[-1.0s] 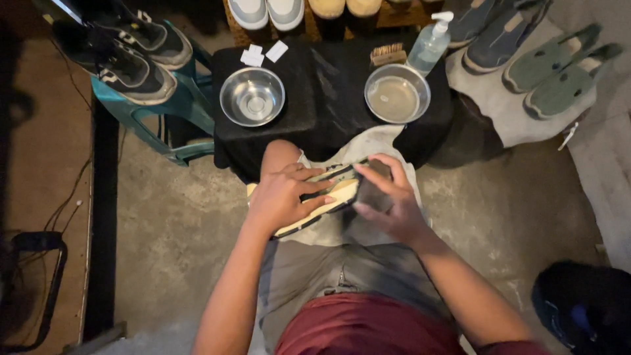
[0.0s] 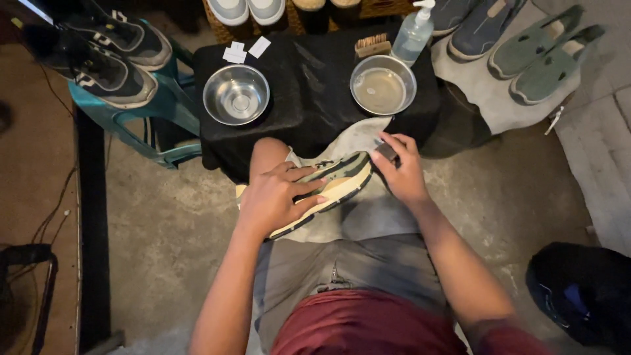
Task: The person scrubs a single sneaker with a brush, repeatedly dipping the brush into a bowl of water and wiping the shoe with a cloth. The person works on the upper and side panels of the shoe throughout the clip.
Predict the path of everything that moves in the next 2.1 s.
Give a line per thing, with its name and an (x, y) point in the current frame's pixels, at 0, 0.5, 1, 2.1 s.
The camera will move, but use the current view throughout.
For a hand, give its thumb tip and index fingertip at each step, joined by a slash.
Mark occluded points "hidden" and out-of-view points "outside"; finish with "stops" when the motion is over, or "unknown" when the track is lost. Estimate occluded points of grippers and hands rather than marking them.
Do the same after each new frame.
dark scrubbing brush: (385, 152) (372, 180) (356, 200) (365, 184)
right hand: (370, 160)/(377, 138) (355, 184)/(364, 150) (338, 213)/(345, 171) (345, 191)/(359, 154)

